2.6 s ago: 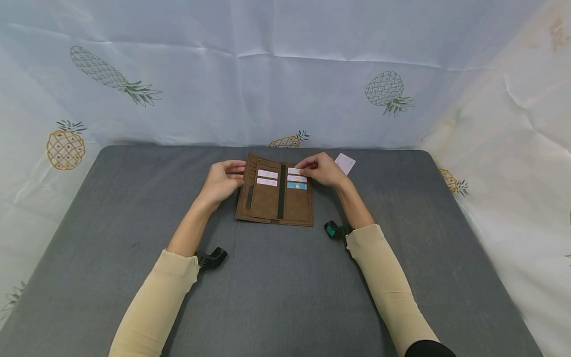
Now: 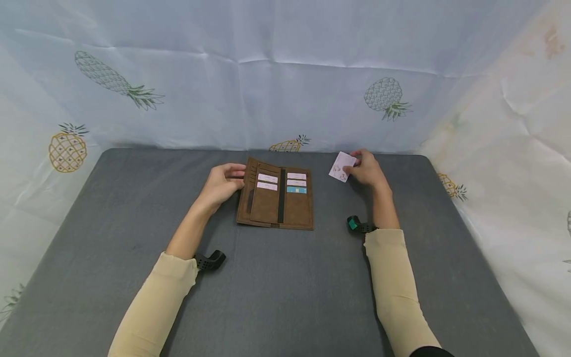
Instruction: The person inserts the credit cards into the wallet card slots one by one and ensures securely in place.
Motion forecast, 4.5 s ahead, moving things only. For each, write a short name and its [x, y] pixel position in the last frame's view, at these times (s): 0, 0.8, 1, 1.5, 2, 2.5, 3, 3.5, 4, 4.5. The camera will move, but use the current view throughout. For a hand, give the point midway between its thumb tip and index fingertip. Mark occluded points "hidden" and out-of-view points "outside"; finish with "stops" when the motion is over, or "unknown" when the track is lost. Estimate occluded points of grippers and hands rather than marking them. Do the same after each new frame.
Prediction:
pink patterned credit card: [343, 167] [309, 155] [297, 155] [277, 159] [270, 160] [270, 163] [269, 166] [268, 169] stops
right hand: [350, 161] [316, 146] [303, 146] [281, 149] [273, 150] [273, 157] [271, 163] [272, 168] [270, 171] [274, 166]

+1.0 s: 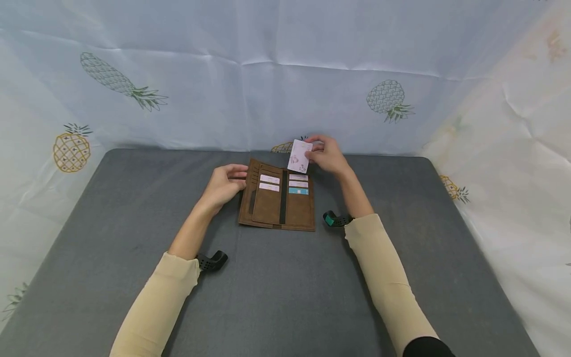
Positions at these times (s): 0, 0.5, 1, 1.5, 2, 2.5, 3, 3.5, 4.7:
pink patterned credit card: [300, 157] [280, 160] [273, 161] [272, 164] [271, 167] [270, 170] [269, 173] [270, 173] [275, 176]
right hand: [305, 147] [283, 150] [276, 151] [276, 158] [274, 164] [274, 169] [273, 172] [276, 167] [280, 177]

